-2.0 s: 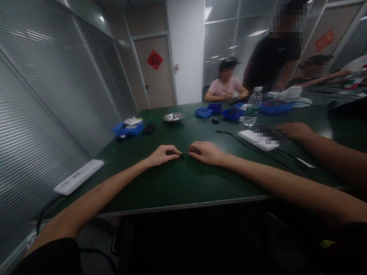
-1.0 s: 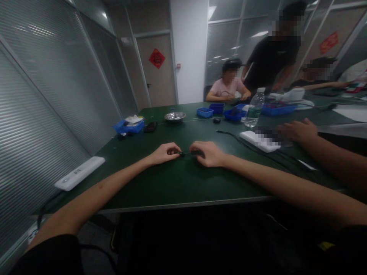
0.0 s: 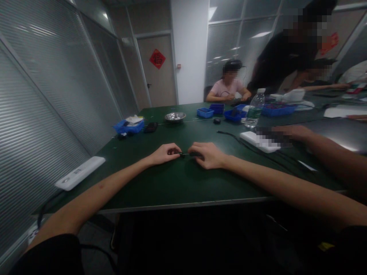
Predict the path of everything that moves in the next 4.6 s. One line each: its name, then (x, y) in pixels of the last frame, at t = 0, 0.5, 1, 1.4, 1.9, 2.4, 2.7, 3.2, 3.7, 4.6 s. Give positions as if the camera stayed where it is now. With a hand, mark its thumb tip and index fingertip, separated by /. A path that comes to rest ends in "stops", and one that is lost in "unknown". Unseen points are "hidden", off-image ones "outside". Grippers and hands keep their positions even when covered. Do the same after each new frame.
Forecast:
right hand: (198, 159)/(190, 155) (195, 160)/(189, 155) (194, 160)/(187, 155) (193, 160)/(187, 155) (191, 159)/(187, 154) (191, 158)/(186, 153) (191, 156)/(187, 151) (192, 155)/(188, 150) stops

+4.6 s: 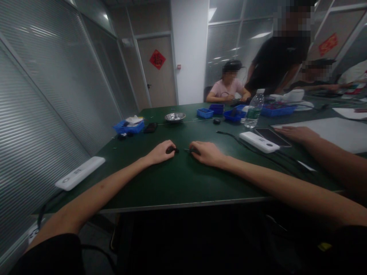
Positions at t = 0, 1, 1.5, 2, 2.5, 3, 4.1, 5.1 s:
small black plastic part: (175, 151) (128, 137) (130, 135) (130, 135) (130, 135) (130, 135) hidden hidden
small black plastic part: hidden hidden hidden hidden (125, 139) (124, 140) (176, 153) (180, 156)
left hand: (175, 153)/(176, 151) (131, 142)/(130, 141) (127, 143)/(127, 139) (125, 142)/(127, 139) (125, 142)/(127, 139) (126, 142)/(125, 140) (174, 154)/(176, 151) (177, 157)/(179, 155)

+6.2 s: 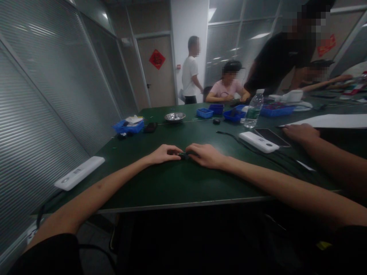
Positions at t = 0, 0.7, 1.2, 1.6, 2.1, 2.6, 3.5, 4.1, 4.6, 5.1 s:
small black plastic part: (183, 157) (184, 158) (182, 157) (170, 147) (142, 141) (127, 139) hidden hidden hidden hidden
small black plastic part: hidden hidden hidden hidden hidden hidden hidden (127, 138) (130, 140) (166, 146)
left hand: (180, 159)/(183, 154) (181, 159)/(184, 156) (180, 159)/(181, 157) (168, 149)/(170, 146) (142, 142)/(143, 140) (127, 142)/(127, 140) (125, 141)/(126, 138) (125, 141)/(127, 139) (128, 142)/(131, 140) (164, 147)/(167, 144)
right hand: (191, 157)/(187, 152) (191, 158)/(187, 154) (193, 154)/(190, 149) (194, 152)/(193, 148) (194, 153)/(192, 149) (193, 154)/(192, 150) stops

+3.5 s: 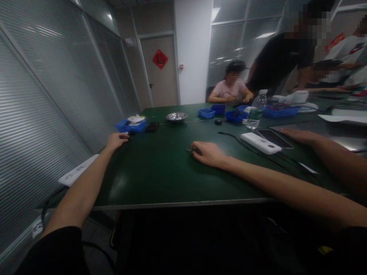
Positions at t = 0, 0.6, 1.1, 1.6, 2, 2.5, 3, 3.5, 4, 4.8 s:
small screwdriver: (195, 150) (195, 150) (195, 150) (193, 151) (192, 153) (192, 154) (190, 156) stops
small black plastic part: hidden (129, 137) (132, 139) (167, 145) (179, 152) (180, 153) (180, 155) (180, 155) (180, 157) (184, 160)
left hand: (127, 140)/(128, 137) (127, 140)/(129, 138) (130, 140)/(133, 139) (166, 146)/(168, 144) (177, 153)/(181, 150) (178, 154)/(182, 150) (178, 154)/(183, 151) (178, 154)/(183, 150) (178, 157)/(182, 151) (181, 161)/(185, 156)
right hand: (195, 154)/(192, 150) (194, 154)/(192, 150) (194, 154)/(192, 150) (193, 156)/(190, 151) (193, 158)/(189, 153) (194, 159)/(189, 154) (194, 159)/(188, 156) (197, 160)/(189, 157) (196, 161)/(188, 158) (191, 163)/(187, 160)

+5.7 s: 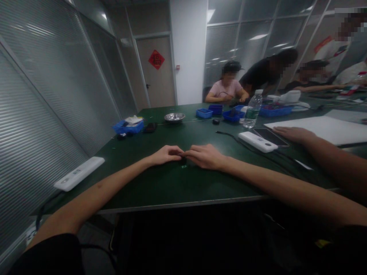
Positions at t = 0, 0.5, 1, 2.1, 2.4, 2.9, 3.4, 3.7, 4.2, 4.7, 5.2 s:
small screwdriver: (187, 154) (190, 147) (190, 148) (189, 149) stops
small black plastic part: (184, 160) (186, 164) (182, 159) (138, 141) (136, 141) (135, 140) hidden hidden hidden hidden hidden
left hand: (182, 160)/(185, 156) (185, 165)/(190, 158) (182, 163)/(186, 160) (138, 141)/(139, 139) (136, 141)/(138, 139) (136, 139)/(135, 140) stops
right hand: (190, 159)/(185, 155) (194, 152)/(190, 148) (193, 153)/(189, 148) (192, 154)/(188, 150) stops

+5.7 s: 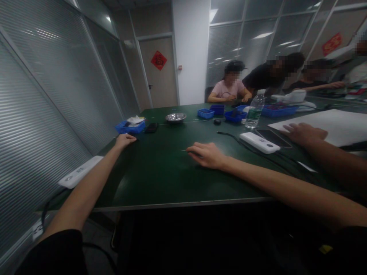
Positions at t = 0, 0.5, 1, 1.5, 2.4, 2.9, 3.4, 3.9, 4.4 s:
small black plastic part: hidden hidden hidden hidden (136, 140) (137, 140) (158, 142) (180, 154) (181, 155)
left hand: (138, 140)/(136, 140) (137, 139)/(137, 140) (137, 139)/(137, 141) (137, 139)/(137, 141) (137, 140)/(137, 140) (136, 140)/(137, 139) (157, 143)/(158, 142) (178, 156)/(182, 147) (178, 156)/(181, 148)

